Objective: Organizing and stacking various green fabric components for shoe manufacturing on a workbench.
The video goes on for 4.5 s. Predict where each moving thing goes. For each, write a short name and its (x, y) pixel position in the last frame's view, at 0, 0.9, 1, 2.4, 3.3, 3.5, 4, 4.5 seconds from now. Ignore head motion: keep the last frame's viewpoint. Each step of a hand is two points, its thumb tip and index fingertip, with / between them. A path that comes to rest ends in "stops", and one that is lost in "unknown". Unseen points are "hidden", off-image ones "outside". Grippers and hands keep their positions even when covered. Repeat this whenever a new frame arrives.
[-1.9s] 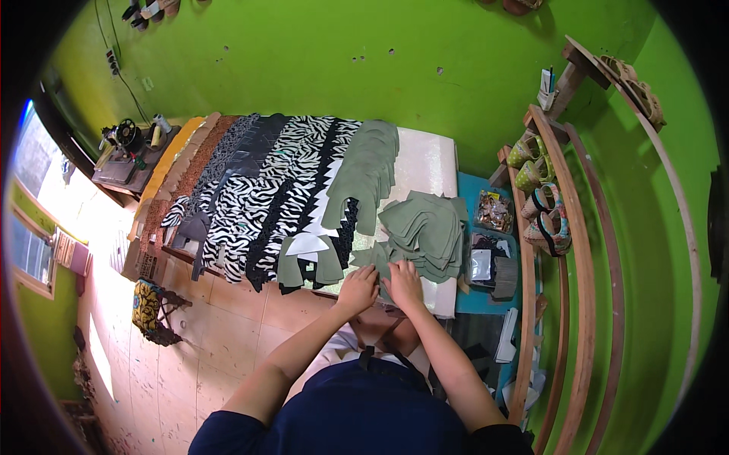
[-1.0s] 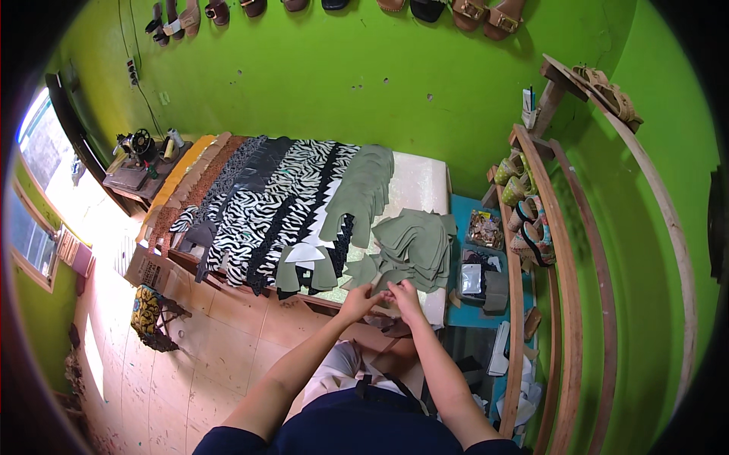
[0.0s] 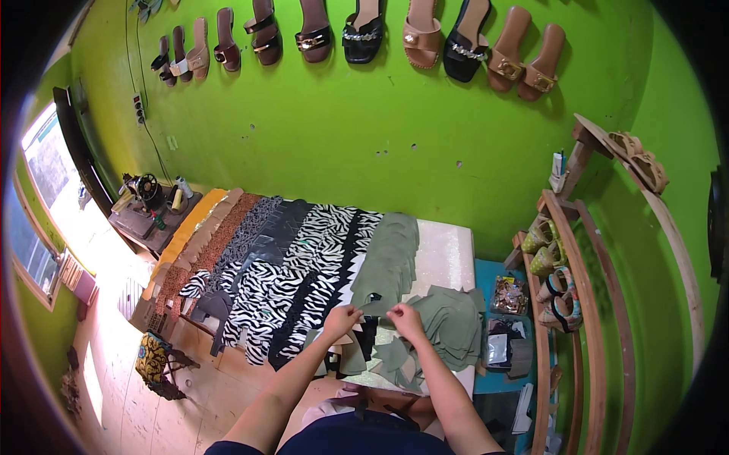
small green half-moon fabric piece: (375, 308) (376, 294) stops
left hand: (362, 312)/(356, 316) (364, 301)/(357, 303) (364, 302)/(357, 304) (362, 318)/(360, 303) (401, 312)/(398, 308) (411, 315)/(409, 310) (427, 322)/(428, 299) (436, 321)/(430, 315)
right hand: (387, 313)/(392, 311) (386, 304)/(393, 304) (386, 305)/(393, 304) (379, 316)/(385, 304) (449, 312)/(454, 300) (452, 309)/(455, 303) (452, 317)/(452, 314) (459, 318)/(460, 311)

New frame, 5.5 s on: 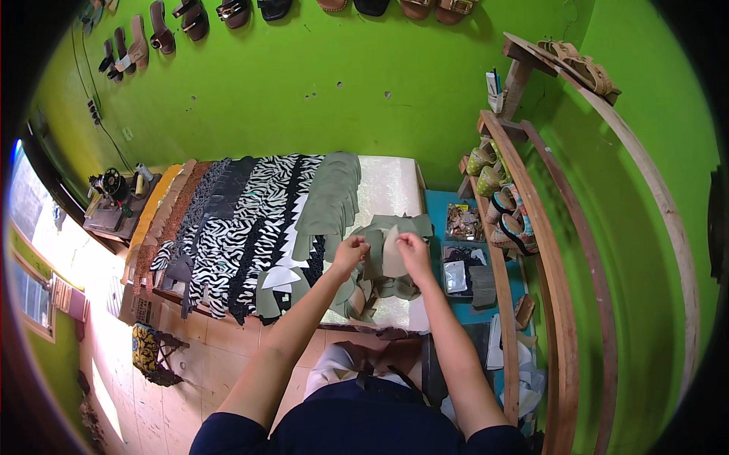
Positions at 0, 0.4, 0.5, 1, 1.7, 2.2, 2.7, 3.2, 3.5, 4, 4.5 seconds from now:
green U-shaped fabric piece: (375, 245) (392, 249) (390, 252) (358, 250) (326, 241) (322, 234) (327, 239) (322, 233) stops
green U-shaped fabric piece with beige backing: (393, 251) (423, 236) (417, 241) (395, 240) (390, 240) stops
left hand: (370, 245)/(370, 240) (388, 230)/(390, 226) (392, 228)/(397, 229) (356, 240)/(362, 249) (306, 242)/(309, 247) (303, 236)/(304, 243) (307, 241)/(307, 243) (304, 241)/(305, 233) (319, 250)/(319, 232) (319, 255)/(319, 236) (325, 267)/(326, 250)
right hand: (397, 241)/(396, 239) (431, 221)/(428, 218) (421, 228)/(419, 224) (374, 262)/(377, 233) (351, 247)/(350, 244) (343, 248)/(345, 243) (344, 251)/(349, 243) (337, 243)/(341, 235) (319, 244)/(324, 228) (321, 248)/(330, 231) (331, 248)/(330, 240)

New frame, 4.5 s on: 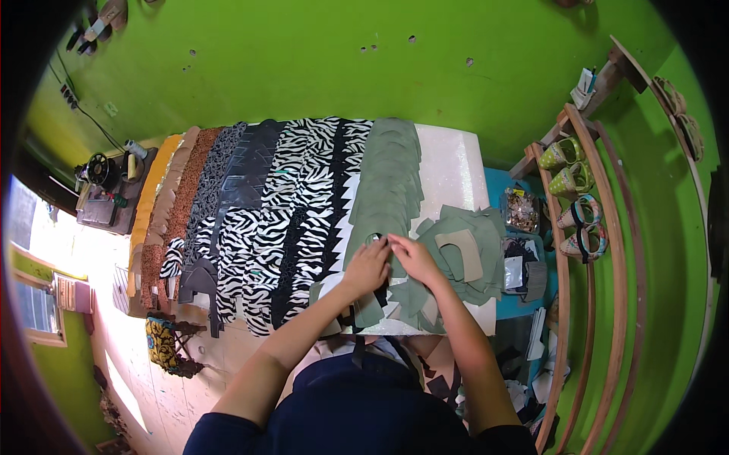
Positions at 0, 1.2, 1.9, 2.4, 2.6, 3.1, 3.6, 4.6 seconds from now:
small green half-moon fabric piece: hidden hidden hidden (429, 275) (433, 279) (426, 264) (414, 281) (380, 235)
bunch of small green fabric pieces: (415, 306) (430, 287) (429, 287) (432, 295) stops
left hand: (386, 266)/(387, 245) (442, 314)/(425, 287) (424, 309)/(416, 290) (425, 307)/(416, 281) (427, 308)/(415, 281) (416, 269)/(417, 267) (423, 281)/(421, 282) (365, 235)/(363, 227)
right hand: (396, 246)/(391, 234) (443, 285)/(446, 269) (435, 291)/(441, 280) (428, 291)/(435, 279) (439, 283)/(440, 277) (447, 270)/(439, 267) (448, 255)/(440, 255) (393, 236)/(396, 232)

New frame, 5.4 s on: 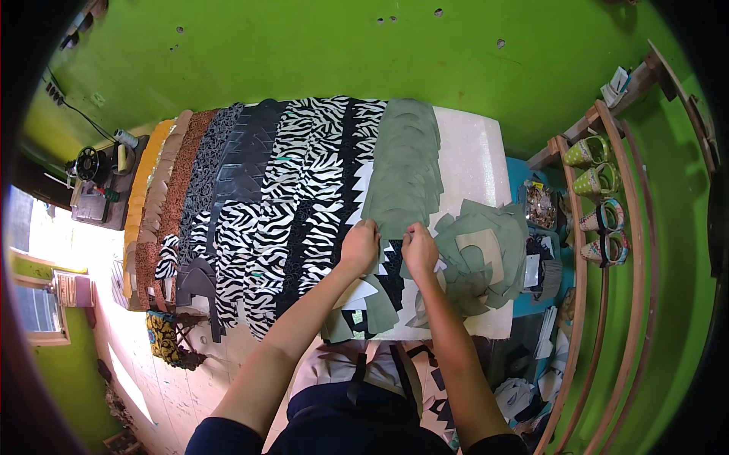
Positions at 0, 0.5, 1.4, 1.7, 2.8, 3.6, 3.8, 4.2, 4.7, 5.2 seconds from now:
bunch of small green fabric pieces: (448, 301) (448, 301) (448, 301) (448, 301) (456, 293) (444, 278) (420, 280) (446, 228) (474, 172) (471, 179)
left hand: (379, 235)/(373, 232) (376, 246)/(381, 228) (392, 219)/(391, 194) (388, 221)/(386, 195) (444, 302)/(424, 266) (434, 298)/(420, 277) (425, 295)/(411, 276) (443, 247)/(431, 228) (470, 184)/(456, 169) (449, 285)/(449, 271)
right hand: (407, 235)/(412, 230) (388, 246)/(390, 226) (399, 209)/(414, 192) (402, 209)/(416, 190) (478, 283)/(491, 269) (442, 300)/(452, 286) (436, 297)/(443, 284) (455, 239)/(461, 229) (484, 181)/(501, 165) (466, 275)/(465, 261)

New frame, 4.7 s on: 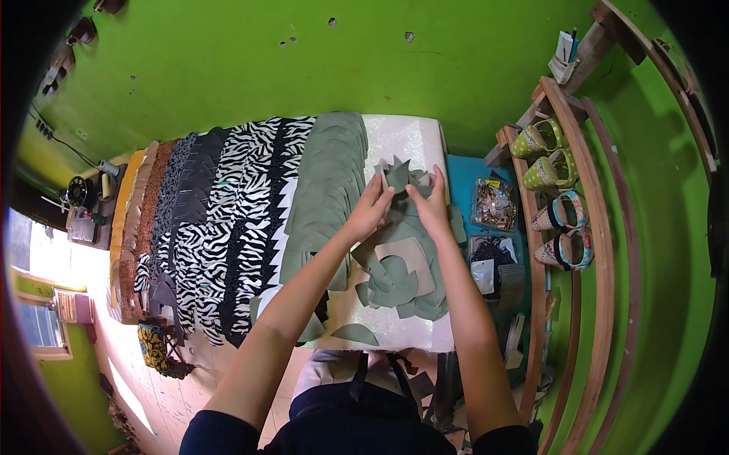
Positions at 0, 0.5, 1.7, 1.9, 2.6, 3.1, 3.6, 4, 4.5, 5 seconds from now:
green U-shaped fabric piece with beige backing: (410, 250) (410, 250) (410, 250) (410, 250) (392, 271) (390, 285) (391, 305) (391, 309) (434, 269) (458, 241)
green U-shaped fabric piece: hidden hidden hidden hidden (384, 279) (387, 298) (388, 320) (388, 328) (402, 307) (405, 276)
left hand: (389, 192)/(379, 177) (375, 296)/(374, 282) (365, 225)/(365, 222) (379, 232)/(378, 226) (388, 258)/(385, 249) (391, 279)/(387, 270) (386, 294)/(386, 285) (385, 303)/(386, 284) (399, 284)/(406, 273) (427, 236)/(424, 227)
right hand: (408, 187)/(431, 167) (396, 286)/(393, 271) (407, 193)/(409, 188) (421, 199)/(422, 191) (397, 270)/(397, 258) (391, 289)/(393, 279) (392, 321)/(389, 303) (393, 322)/(389, 308) (461, 254)/(461, 243) (475, 230)/(476, 221)

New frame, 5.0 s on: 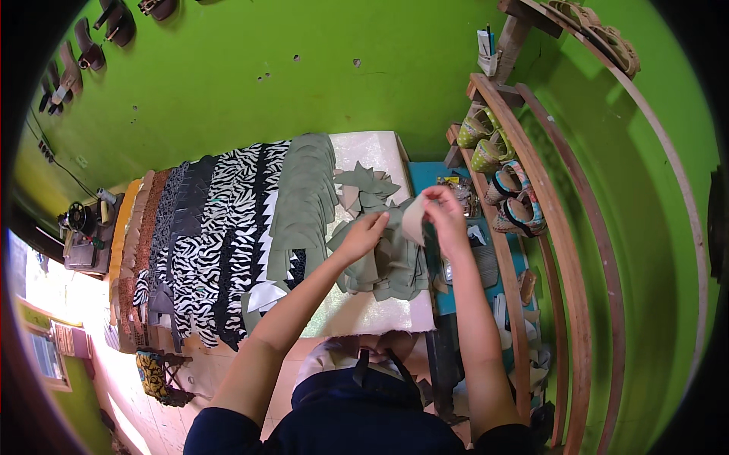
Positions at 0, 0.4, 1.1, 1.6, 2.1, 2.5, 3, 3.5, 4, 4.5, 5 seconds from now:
green U-shaped fabric piece with beige backing: (415, 218) (392, 228) (379, 228) stops
green U-shaped fabric piece: (370, 250) (359, 258) (297, 276) (295, 247) (298, 245) (301, 244) (295, 240) stops
small green half-moon fabric piece: hidden hidden hidden hidden hidden hidden (360, 178) (356, 180) (354, 177) (298, 234) (297, 249)
left hand: (387, 219)/(386, 215) (367, 232)/(373, 229) (290, 273)/(295, 272) (277, 247)/(282, 251) (283, 246)/(285, 248) (280, 243)/(279, 237) (324, 219)/(325, 218) (362, 193)/(360, 191) (346, 186)/(349, 187) (286, 232)/(285, 241) (287, 250)/(281, 255)
right hand: (423, 201)/(423, 194) (385, 231)/(380, 209) (331, 279)/(329, 256) (314, 256)/(311, 248) (315, 258)/(317, 249) (319, 256)/(321, 244) (359, 199)/(361, 186) (373, 184)/(375, 185) (362, 185)/(361, 172) (311, 227)/(315, 225) (311, 247)/(318, 243)

